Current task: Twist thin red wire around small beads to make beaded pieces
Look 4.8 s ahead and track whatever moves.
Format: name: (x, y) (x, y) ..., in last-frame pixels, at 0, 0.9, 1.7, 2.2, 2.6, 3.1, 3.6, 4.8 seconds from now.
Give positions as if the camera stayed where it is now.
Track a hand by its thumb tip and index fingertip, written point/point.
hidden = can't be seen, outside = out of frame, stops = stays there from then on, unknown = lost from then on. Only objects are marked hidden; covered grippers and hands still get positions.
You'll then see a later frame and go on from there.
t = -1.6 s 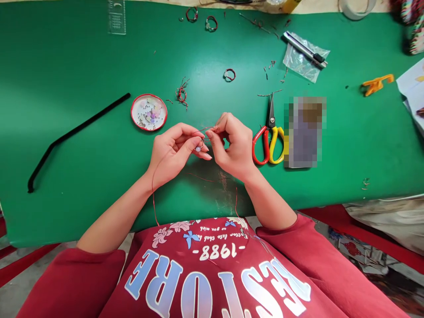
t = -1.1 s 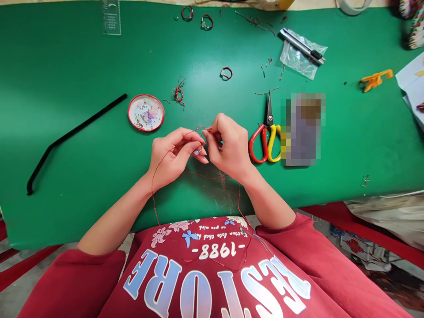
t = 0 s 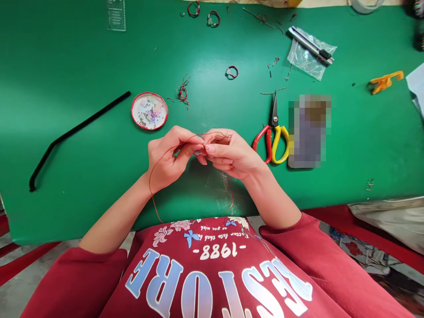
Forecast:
left hand: (201, 142)/(203, 146) (201, 139)/(202, 142) (201, 140)/(199, 144) (201, 141)/(199, 145) (204, 146)/(204, 148) (202, 149)/(204, 155) (201, 143)/(204, 141) (202, 144)/(205, 141)
right hand: (203, 147)/(202, 146) (207, 138)/(209, 148) (202, 136)/(209, 145) (201, 144)/(205, 144) (205, 140)/(207, 148) (204, 151)/(211, 155) (203, 138)/(208, 147) (199, 141)/(207, 143)

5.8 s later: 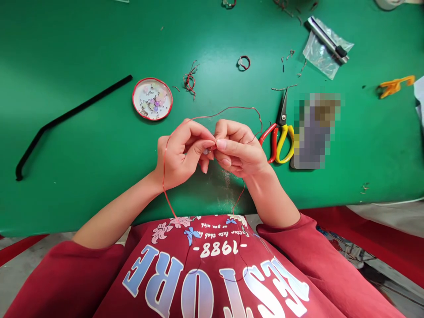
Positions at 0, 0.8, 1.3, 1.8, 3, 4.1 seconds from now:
left hand: (215, 138)/(210, 143) (225, 154)/(212, 137) (221, 147)/(210, 143) (225, 143)/(209, 144) (213, 149)/(203, 152) (214, 135)/(197, 145)
right hand: (215, 140)/(221, 144) (223, 140)/(227, 139) (218, 136)/(225, 139) (219, 144)/(221, 146) (209, 149)/(226, 151) (215, 136)/(212, 153)

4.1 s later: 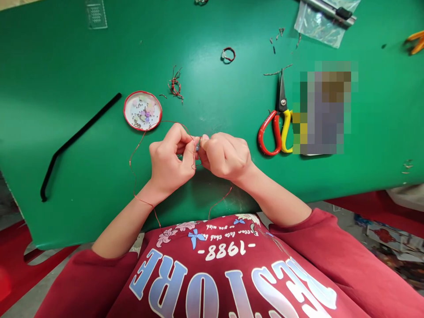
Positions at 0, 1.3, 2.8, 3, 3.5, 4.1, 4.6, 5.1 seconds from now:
red wire ring with pale blue bead and long wire tails: (199, 146) (185, 125) (184, 146) (188, 148) (173, 151) (185, 152) (175, 158) (181, 148)
left hand: (202, 138)/(188, 150) (182, 117)/(175, 126) (183, 134)/(187, 140) (188, 139)/(193, 143) (163, 143)/(175, 153) (186, 140)/(191, 153) (163, 144)/(175, 158) (175, 135)/(184, 146)
right hand: (204, 138)/(206, 155) (195, 135)/(206, 147) (209, 140)/(196, 128) (202, 144)/(194, 145) (218, 98)/(229, 113) (198, 151)/(186, 142) (219, 116)/(228, 128) (201, 144)/(183, 136)

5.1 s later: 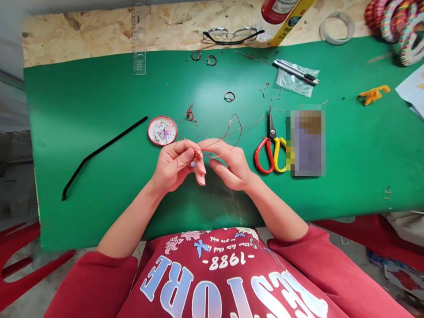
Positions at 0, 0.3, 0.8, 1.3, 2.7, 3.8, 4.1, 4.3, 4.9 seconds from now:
red wire ring with pale blue bead and long wire tails: (196, 159) (195, 161) (192, 159) (199, 157) (209, 165) (209, 171) (210, 170) (205, 164) (206, 163)
left hand: (196, 149)/(200, 157) (194, 148)/(202, 157) (191, 146)/(197, 155) (202, 144)/(206, 154) (213, 156)/(210, 166) (218, 161)/(210, 174) (216, 158)/(211, 172) (209, 151)/(206, 165) (208, 149)/(208, 161)
right hand: (210, 158)/(197, 151) (204, 153)/(216, 163) (215, 148)/(208, 146) (205, 156)/(214, 166) (218, 160)/(210, 157) (206, 185)/(214, 178) (203, 176)/(219, 174) (204, 167)/(219, 171) (200, 164)/(218, 169)

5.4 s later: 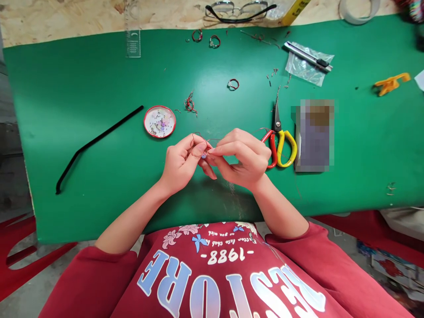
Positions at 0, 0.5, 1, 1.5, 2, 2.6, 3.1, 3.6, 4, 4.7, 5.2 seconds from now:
red wire ring with pale blue bead and long wire tails: (205, 153) (208, 149) (201, 154) (194, 151) (206, 153) (189, 151) (195, 154) (206, 156) stops
left hand: (208, 141)/(207, 152) (211, 145)/(210, 149) (206, 143)/(206, 150) (197, 139)/(201, 148) (202, 142)/(213, 151) (192, 141)/(199, 151) (192, 140)/(204, 152) (203, 145)/(214, 152) (199, 144)/(210, 151) (201, 140)/(199, 145) (204, 145)/(203, 150)
right hand: (207, 151)/(211, 158) (215, 152)/(211, 147) (205, 144)/(217, 151) (217, 130)/(228, 141) (214, 152)/(207, 142) (213, 151)/(223, 155) (222, 145)/(230, 148) (208, 156)/(221, 161) (225, 145)/(233, 148) (210, 152)/(210, 160) (209, 156)/(215, 168)

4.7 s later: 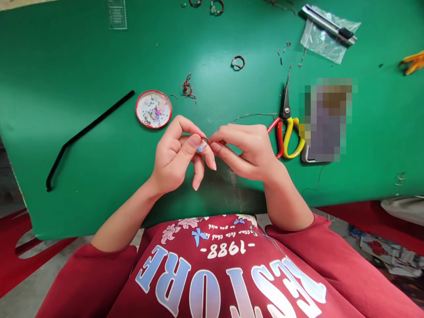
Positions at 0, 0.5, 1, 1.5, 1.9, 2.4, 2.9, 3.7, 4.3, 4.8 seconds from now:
red wire ring with pale blue bead and long wire tails: (203, 145) (205, 147) (209, 153) (215, 158) (217, 157) (212, 146) (204, 142) (212, 142) (209, 153) (211, 146)
left hand: (200, 130)/(199, 135) (204, 136)/(202, 142) (215, 144)/(203, 150) (226, 155)/(208, 156) (228, 154)/(209, 158) (226, 140)/(200, 149) (211, 138)/(196, 146) (211, 140)/(209, 142) (212, 141)/(203, 149) (227, 140)/(203, 153)
right hand: (211, 144)/(210, 152) (210, 149)/(217, 161) (211, 153)/(217, 159) (215, 158)/(226, 162) (212, 159)/(229, 165) (216, 149)/(227, 158) (207, 142)/(208, 151) (214, 150)/(213, 148) (210, 162)/(211, 158) (210, 136)/(203, 134)

